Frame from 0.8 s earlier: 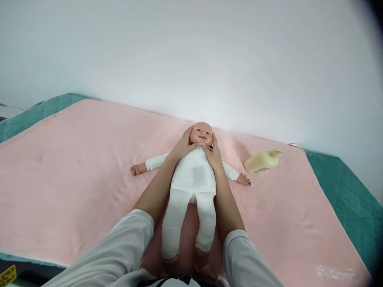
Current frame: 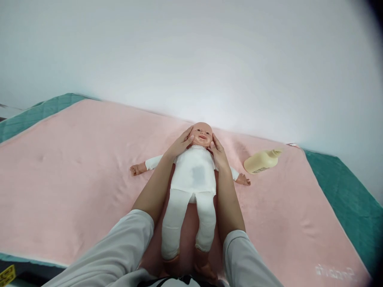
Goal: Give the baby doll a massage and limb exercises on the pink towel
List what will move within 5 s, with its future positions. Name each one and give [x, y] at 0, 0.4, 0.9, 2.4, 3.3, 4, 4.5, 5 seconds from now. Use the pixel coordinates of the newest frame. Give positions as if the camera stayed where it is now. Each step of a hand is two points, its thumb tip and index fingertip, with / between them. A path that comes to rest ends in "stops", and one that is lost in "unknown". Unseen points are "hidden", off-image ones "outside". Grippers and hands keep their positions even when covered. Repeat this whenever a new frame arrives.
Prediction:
left hand: [195, 135]/[193, 126] [194, 133]/[193, 126] [202, 144]/[192, 126] [199, 140]/[192, 126] [197, 137]/[192, 126] [198, 139]/[192, 127] [199, 139]/[193, 126] [189, 133]/[187, 127]
right hand: [212, 141]/[212, 133] [213, 140]/[212, 133] [201, 143]/[213, 132] [203, 144]/[213, 133] [209, 141]/[212, 132] [206, 141]/[212, 132] [207, 141]/[213, 132] [214, 141]/[222, 136]

